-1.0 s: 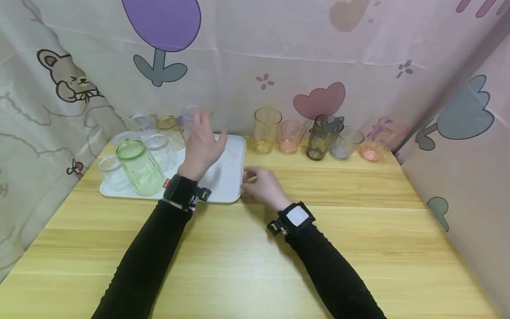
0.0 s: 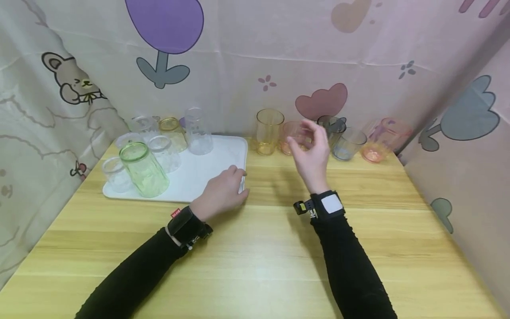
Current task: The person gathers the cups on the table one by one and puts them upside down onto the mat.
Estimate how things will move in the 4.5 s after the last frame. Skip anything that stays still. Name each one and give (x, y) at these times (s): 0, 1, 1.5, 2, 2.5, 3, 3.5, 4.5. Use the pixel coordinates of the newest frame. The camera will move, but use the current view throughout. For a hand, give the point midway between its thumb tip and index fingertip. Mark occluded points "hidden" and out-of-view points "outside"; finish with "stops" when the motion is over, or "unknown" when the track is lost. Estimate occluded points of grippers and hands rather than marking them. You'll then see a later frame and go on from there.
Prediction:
tall pink glass: (384, 141) (384, 141) (384, 141) (380, 138) (382, 139) (394, 136) (397, 121) (308, 126)
left hand: (248, 183) (246, 194) (245, 195) (245, 194) (244, 194) (244, 194) (244, 194) (248, 187)
right hand: (300, 129) (393, 122) (409, 132) (400, 135) (398, 137) (410, 131) (418, 113) (325, 123)

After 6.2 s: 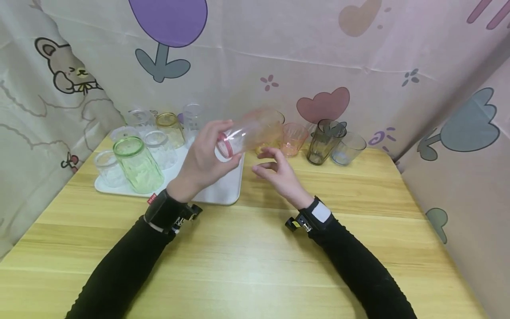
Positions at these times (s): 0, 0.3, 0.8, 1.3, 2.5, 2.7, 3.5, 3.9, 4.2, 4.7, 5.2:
tall pink glass: (249, 133) (228, 121) (205, 123) (196, 137) (189, 146) stops
left hand: (238, 139) (229, 119) (203, 110) (199, 117) (189, 127) (187, 128) (186, 116) (208, 116) (237, 137) (246, 171) (244, 180)
right hand: (261, 158) (246, 168) (240, 175) (241, 187) (240, 187) (240, 187) (249, 147) (280, 123) (322, 108) (379, 112) (373, 135)

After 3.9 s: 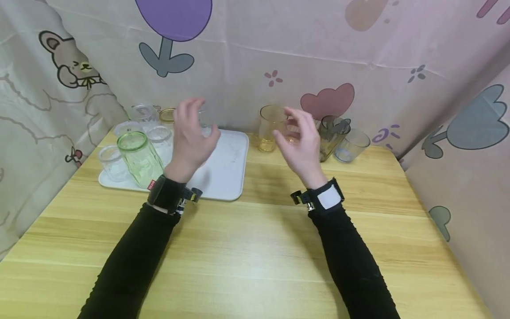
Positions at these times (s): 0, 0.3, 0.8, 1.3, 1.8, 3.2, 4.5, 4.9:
short blue glass: (351, 146) (351, 146) (351, 146) (351, 146) (352, 146) (368, 131) (297, 113) (277, 122)
left hand: (212, 112) (240, 133) (249, 167) (247, 177) (247, 177) (247, 178) (250, 168) (252, 146)
right hand: (284, 119) (327, 105) (385, 109) (378, 132) (368, 141) (386, 125) (315, 112) (294, 121)

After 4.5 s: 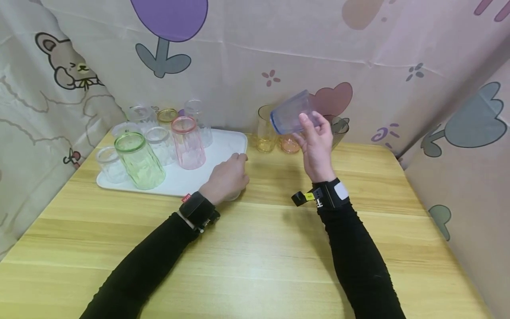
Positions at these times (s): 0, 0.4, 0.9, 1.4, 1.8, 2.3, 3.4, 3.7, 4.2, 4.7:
short blue glass: (293, 113) (273, 122) (259, 132) (257, 131) (239, 122) (209, 124) (194, 172) (187, 174) (181, 174) (181, 173)
left hand: (248, 168) (250, 147) (253, 138) (251, 136) (235, 123) (205, 118) (197, 163) (189, 164) (182, 164) (183, 165)
right hand: (312, 112) (292, 120) (274, 125) (272, 126) (262, 137) (243, 170) (240, 189) stops

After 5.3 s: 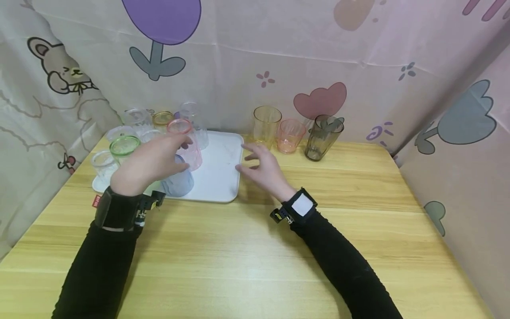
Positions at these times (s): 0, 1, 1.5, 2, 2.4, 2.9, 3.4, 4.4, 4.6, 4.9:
tall smoky gray glass: (323, 137) (323, 137) (323, 137) (323, 138) (323, 138) (327, 136) (331, 126) (277, 132) (267, 136) (259, 144)
left hand: (191, 155) (246, 188) (239, 198) (239, 198) (239, 198) (239, 198) (239, 198) (247, 164) (245, 157) (245, 154)
right hand: (242, 156) (328, 112) (344, 123) (337, 130) (332, 132) (337, 128) (346, 117) (293, 122) (282, 127) (269, 134)

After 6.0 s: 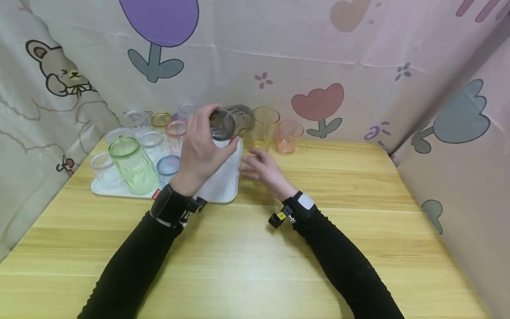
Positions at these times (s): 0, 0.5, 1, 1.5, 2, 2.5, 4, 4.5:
left hand: (230, 120) (227, 107) (227, 108) (226, 110) (225, 111) (224, 111) (231, 107) (241, 127)
right hand: (250, 153) (240, 175) (236, 186) (235, 185) (236, 182) (237, 182) (251, 149) (291, 123)

